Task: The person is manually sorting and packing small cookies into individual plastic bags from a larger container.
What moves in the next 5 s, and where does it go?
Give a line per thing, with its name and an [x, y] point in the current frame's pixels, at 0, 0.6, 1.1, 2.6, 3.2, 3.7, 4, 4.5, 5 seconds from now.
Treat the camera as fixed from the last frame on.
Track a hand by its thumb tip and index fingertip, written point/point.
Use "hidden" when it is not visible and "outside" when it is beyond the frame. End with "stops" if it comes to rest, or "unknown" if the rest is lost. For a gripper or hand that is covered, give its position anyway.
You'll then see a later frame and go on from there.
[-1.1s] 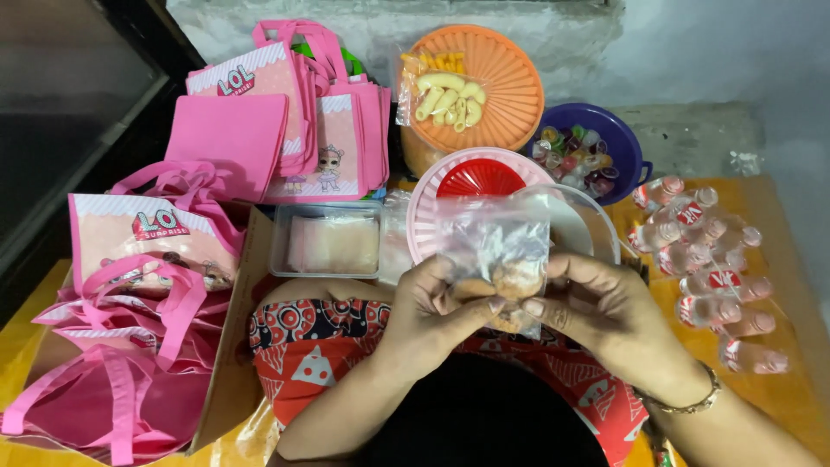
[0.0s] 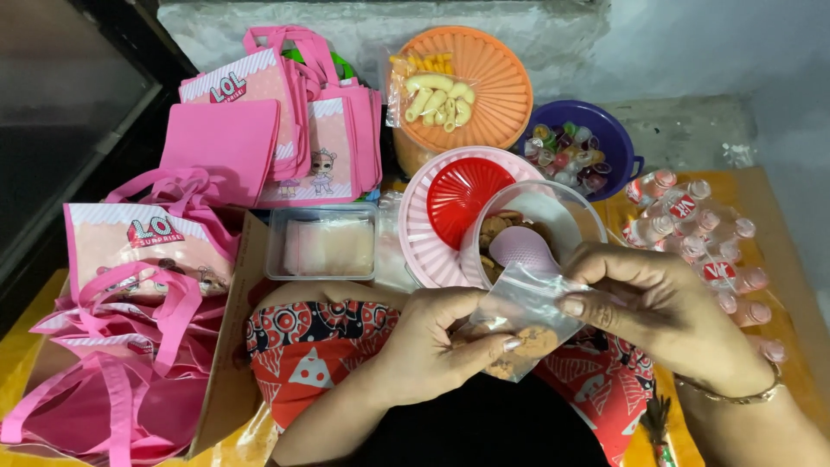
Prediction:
small clear plastic bag of cookies: [521, 324] [540, 330] [538, 328] [505, 251] [467, 26] [500, 37] [475, 122] [468, 123] [467, 126]
left hand: [510, 337]/[519, 313] [527, 347]/[537, 320] [526, 343]/[533, 320] [500, 264]/[501, 246] [482, 36]/[465, 34] [469, 36]/[466, 61] [462, 147]/[452, 156] [438, 148]/[434, 157] [399, 294]/[394, 304]
right hand: [566, 310]/[568, 303] [555, 307]/[541, 276] [553, 320]/[536, 289] [487, 200]/[471, 205] [514, 83]/[499, 76] [534, 65]/[529, 58] [504, 122]/[506, 108] [504, 131]/[500, 101] [658, 170]/[651, 150]

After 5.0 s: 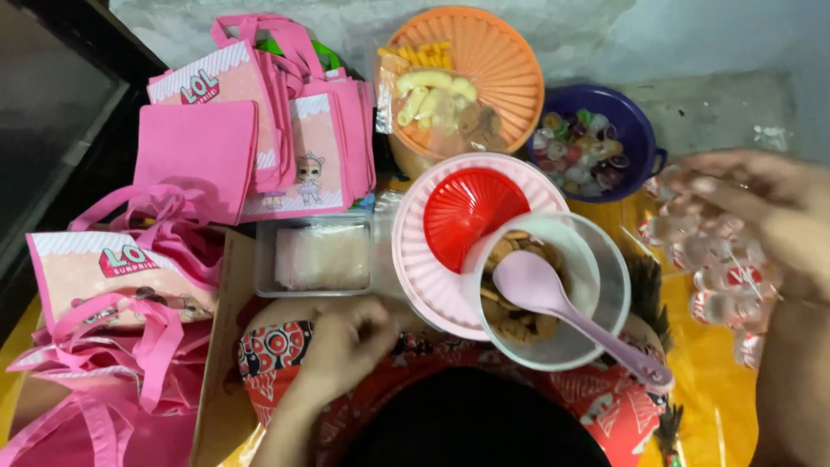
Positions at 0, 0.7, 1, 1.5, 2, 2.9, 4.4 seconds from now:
clear round tub of cookies: [550, 289] [550, 289] [550, 289] [550, 289] [548, 282] [663, 270] [583, 232]
lilac plastic scoop: [562, 306] [562, 306] [540, 309] [618, 295] [613, 240] [743, 259] [616, 225]
left hand: [395, 324]/[389, 337] [458, 360]/[456, 338] [434, 339]/[435, 327] [442, 357]/[452, 339] [544, 312]/[541, 294] [486, 359]/[478, 352] [456, 338]/[461, 329]
right hand: [694, 187]/[686, 161] [590, 355]/[598, 317] [587, 364]/[557, 306] [697, 342]/[679, 308] [604, 272]/[596, 280] [716, 308]/[710, 295] [615, 249]/[612, 270]

